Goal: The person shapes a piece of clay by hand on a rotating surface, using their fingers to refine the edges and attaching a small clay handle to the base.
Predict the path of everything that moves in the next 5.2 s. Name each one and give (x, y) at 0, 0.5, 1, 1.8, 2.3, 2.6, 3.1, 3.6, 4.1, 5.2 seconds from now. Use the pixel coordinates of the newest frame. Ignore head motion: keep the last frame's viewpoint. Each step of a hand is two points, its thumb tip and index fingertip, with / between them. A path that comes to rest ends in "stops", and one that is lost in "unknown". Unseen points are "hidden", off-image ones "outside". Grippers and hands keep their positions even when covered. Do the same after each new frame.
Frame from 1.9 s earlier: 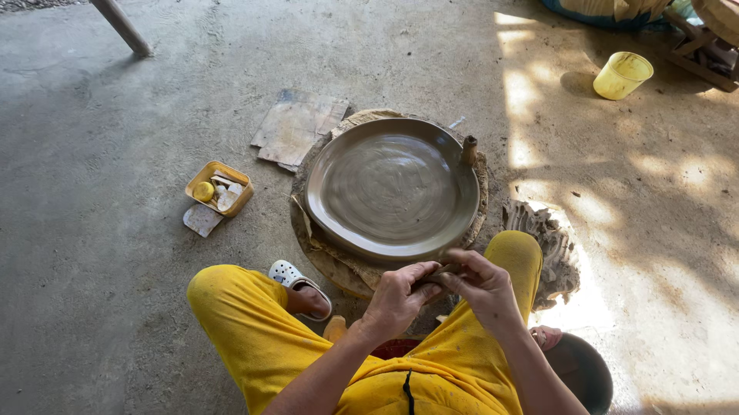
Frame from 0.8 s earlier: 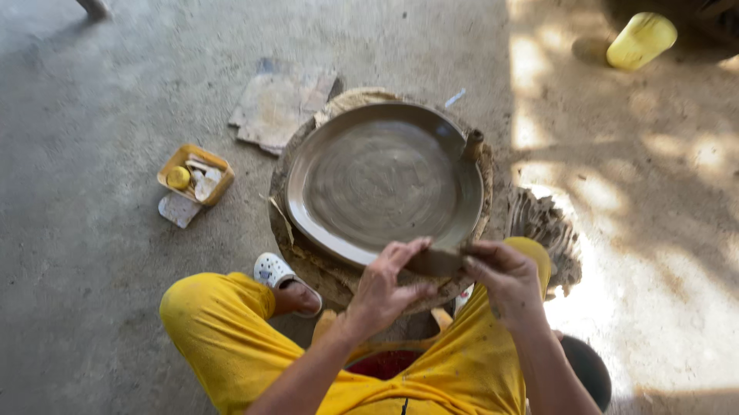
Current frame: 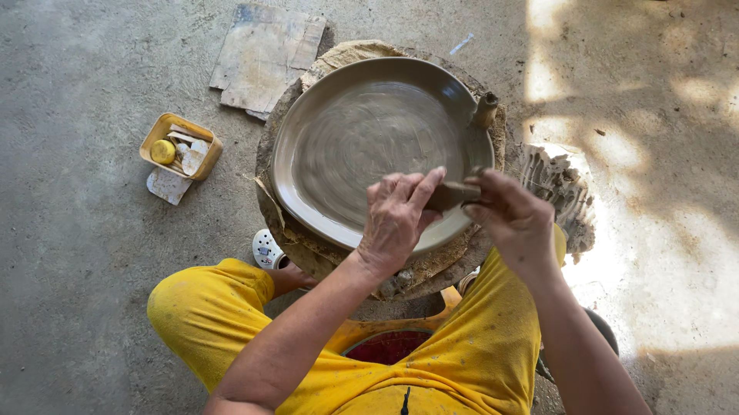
leaf-shaped clay piece: (449, 195) (425, 126) (436, 125) (452, 139) (448, 139) (439, 141) (443, 140) (445, 137) (445, 138) (457, 135)
left hand: (440, 214)/(438, 170) (421, 145)/(419, 118) (434, 146)/(430, 113) (439, 154)/(446, 122) (437, 158)/(438, 106) (419, 158)/(418, 108) (423, 149)/(435, 113) (433, 167)/(447, 118) (442, 176)/(463, 124) (472, 147)/(465, 97)
right hand: (471, 206)/(473, 180) (475, 134)/(493, 95) (507, 120)/(526, 89) (520, 131)/(536, 108) (492, 153)/(493, 123) (493, 154)/(492, 122) (493, 148)/(491, 125) (489, 148)/(494, 131) stops

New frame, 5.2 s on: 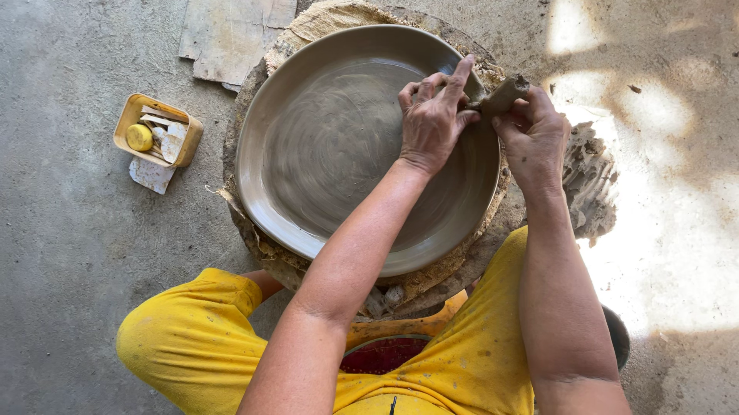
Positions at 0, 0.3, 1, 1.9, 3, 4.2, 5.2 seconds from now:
leaf-shaped clay piece: (460, 104) (449, 110) (447, 110) (449, 111) (448, 104) (436, 101) outside
bunch of small clay lumps: (383, 300) (383, 300) (383, 300) (383, 300) (383, 300) (383, 300) (399, 287)
left hand: (478, 116)/(467, 56) (433, 102)/(423, 48) (425, 128)/(427, 71) (421, 122)/(437, 76) (425, 110)/(442, 60) (428, 119)/(471, 75) (370, 350)/(367, 325)
right hand: (497, 115)/(505, 98) (501, 114)/(505, 92) (498, 115)/(503, 92) (498, 115)/(502, 92) (505, 112)/(506, 89) (520, 106)/(573, 54) (418, 284)/(401, 270)

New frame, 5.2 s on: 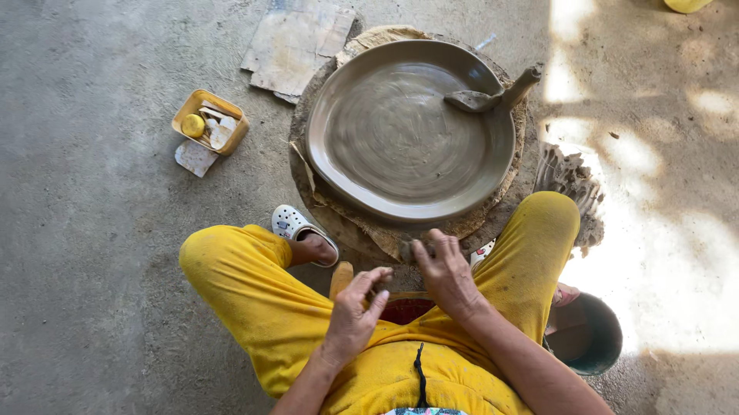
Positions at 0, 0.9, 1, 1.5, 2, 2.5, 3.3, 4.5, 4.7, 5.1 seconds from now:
wide clay dish with handle: (410, 129) (410, 129) (410, 129) (410, 129) (410, 129) (419, 104) (406, 130) stops
round pottery wheel with mat: (408, 148) (408, 148) (408, 148) (408, 148) (414, 134) (418, 125) (410, 143) stops
bunch of small clay lumps: (415, 250) (432, 273) (437, 274) (437, 281) (494, 273) (518, 267) (403, 248) (329, 178) (315, 131) hidden
left hand: (387, 291)/(388, 266) (437, 282)/(435, 251) (433, 277)/(437, 248) (453, 318)/(428, 239) (428, 274)/(390, 224) (453, 251)/(441, 243) (402, 208)/(429, 201) (323, 146)/(337, 142) (316, 95)/(316, 95) (321, 100)/(316, 91)
right hand: (430, 256)/(417, 238) (447, 288)/(450, 260) (447, 286)/(448, 257) (451, 287)/(445, 262) (499, 253)/(499, 244) (525, 236)/(525, 225) (500, 239)/(509, 213) (485, 229)/(493, 223) (457, 179)/(450, 169) (383, 116)/(371, 89)

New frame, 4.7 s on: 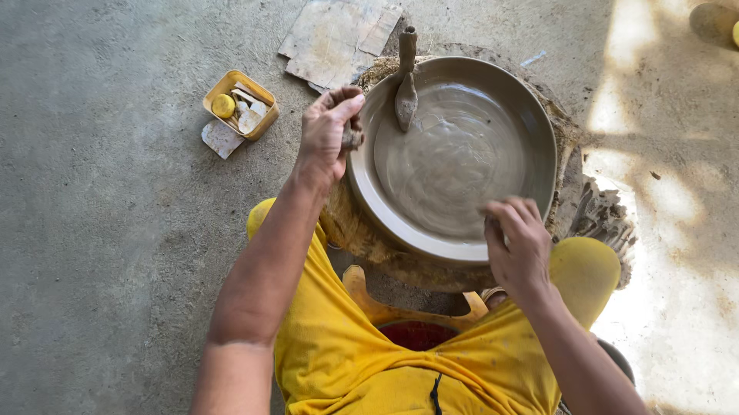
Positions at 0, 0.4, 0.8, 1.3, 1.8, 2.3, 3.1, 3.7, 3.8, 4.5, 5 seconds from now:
left hand: (360, 98)/(359, 97) (361, 100)/(357, 89) (362, 97)/(353, 85) (368, 102)/(357, 83) (378, 117)/(380, 101) (382, 130)/(383, 111) (366, 113)/(364, 94) stops
right hand: (488, 219)/(484, 208) (420, 129)/(414, 99) (412, 110)/(430, 47) (409, 105)/(421, 40) (418, 133)/(424, 112) (402, 148)/(410, 121) (402, 127)/(448, 61) (407, 125)/(448, 56) (406, 125)/(448, 57) (403, 135)/(451, 68) (401, 140)/(450, 74)

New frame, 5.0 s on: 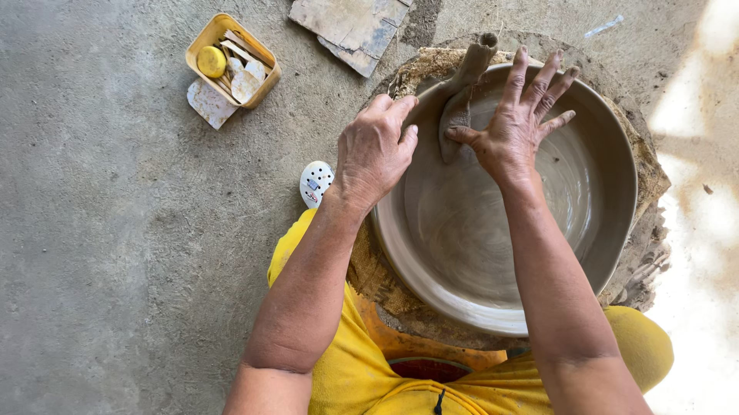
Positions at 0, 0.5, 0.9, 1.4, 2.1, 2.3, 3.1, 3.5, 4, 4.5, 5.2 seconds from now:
right hand: (446, 135)/(527, 49) (441, 146)/(519, 59) (437, 158)/(511, 70) (442, 138)/(526, 50) (473, 110)/(535, 26) (476, 104)/(531, 20) (491, 131)/(482, 108) (483, 132)/(484, 100) (477, 105)/(489, 49) (478, 88)/(489, 32) (465, 102)/(503, 28)

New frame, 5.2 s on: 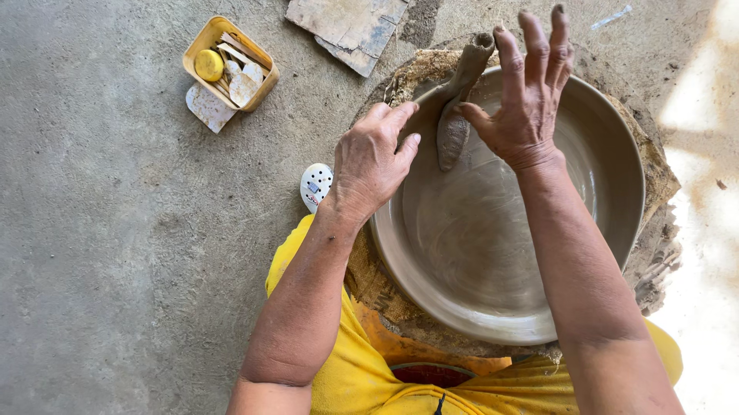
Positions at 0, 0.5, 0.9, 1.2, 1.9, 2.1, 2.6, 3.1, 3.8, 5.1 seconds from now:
bunch of small clay lumps: hidden hidden hidden hidden hidden hidden (213, 151) (355, 192) stops
left hand: (416, 136)/(412, 105) (417, 134)/(410, 103) (415, 138)/(409, 106) (416, 137)/(411, 107) (417, 140)/(413, 108) (419, 141)/(413, 109) (154, 110)/(164, 93) (351, 153)/(372, 117) stops
right hand: (464, 110)/(501, 37) (514, 117)/(509, 109) (494, 155)/(475, 118) (505, 133)/(478, 112) (466, 120)/(530, 28) (464, 119)/(526, 24) (486, 119)/(483, 113) (481, 135)/(470, 116) (458, 169)/(466, 143) (433, 199)/(460, 165)

